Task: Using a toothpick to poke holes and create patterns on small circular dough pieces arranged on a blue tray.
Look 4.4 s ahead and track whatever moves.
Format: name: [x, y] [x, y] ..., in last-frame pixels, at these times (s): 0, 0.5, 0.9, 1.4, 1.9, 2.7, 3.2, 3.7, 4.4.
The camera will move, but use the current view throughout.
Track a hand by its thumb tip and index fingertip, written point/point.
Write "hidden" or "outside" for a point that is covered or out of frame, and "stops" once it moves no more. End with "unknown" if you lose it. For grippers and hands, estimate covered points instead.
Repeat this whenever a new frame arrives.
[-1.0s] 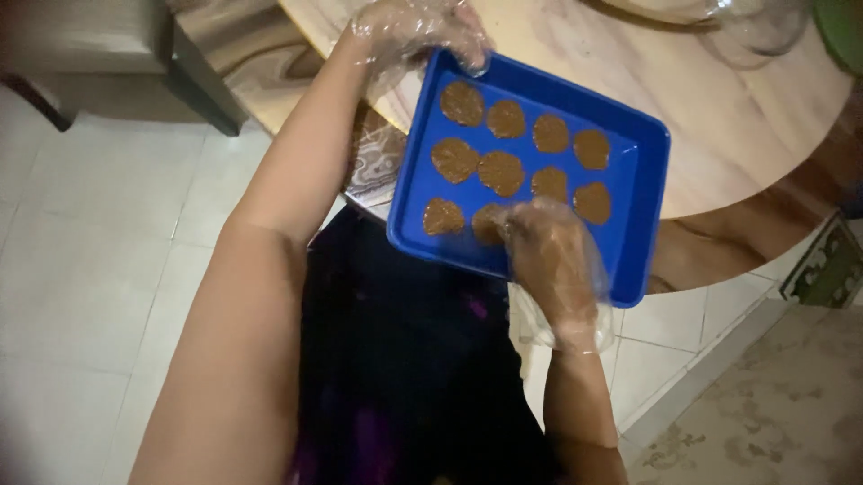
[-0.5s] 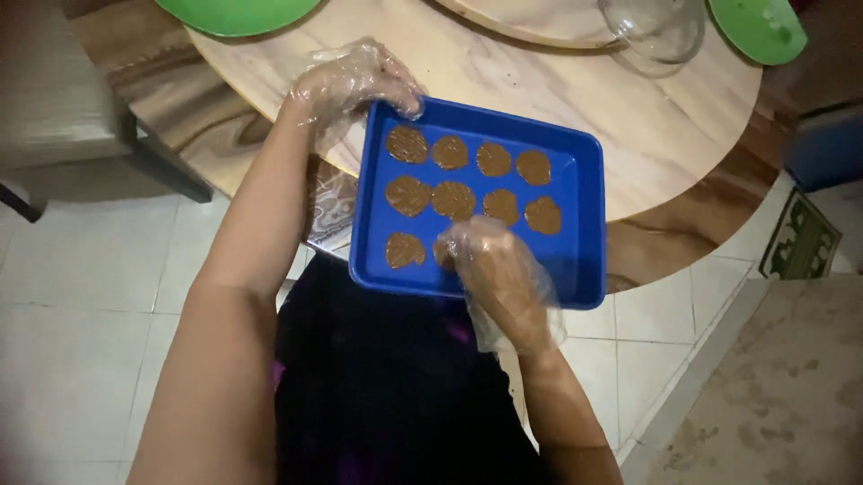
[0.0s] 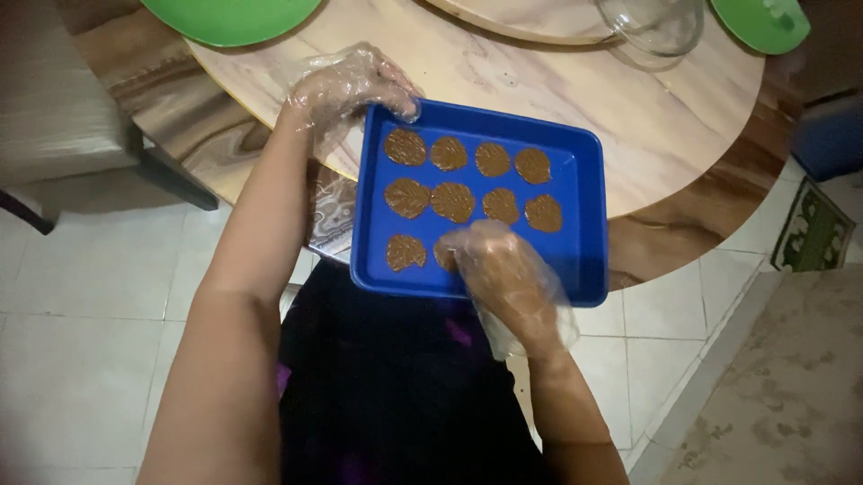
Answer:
right hand: [464, 244]/[449, 255] [469, 241]/[452, 250] [455, 237]/[442, 258] [461, 232]/[455, 243] [470, 230]/[460, 225] [480, 253]/[464, 251] [493, 253]/[512, 241] [499, 266]/[516, 254] [487, 242]/[500, 229]

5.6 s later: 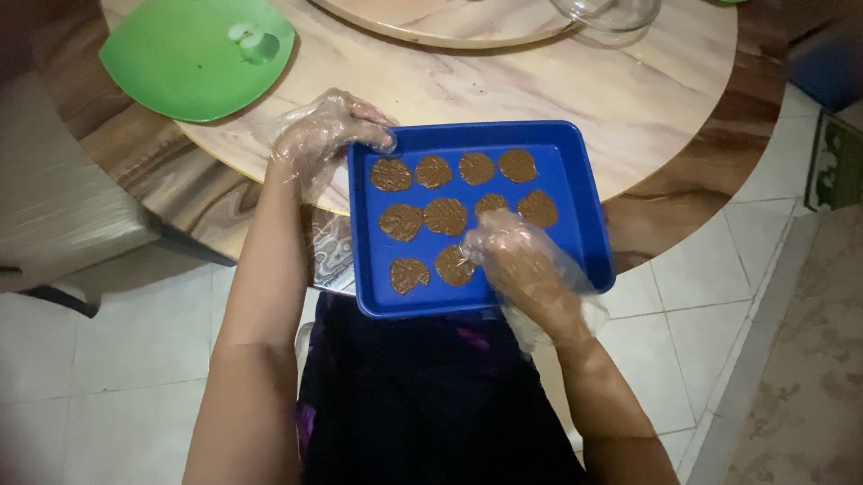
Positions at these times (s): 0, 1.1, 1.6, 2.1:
thin wooden toothpick: [464, 259] [460, 272] [452, 275] [464, 267]
right hand: [494, 236]/[489, 253] [478, 245]/[471, 244] [480, 249]/[466, 243] [508, 228]/[501, 219]

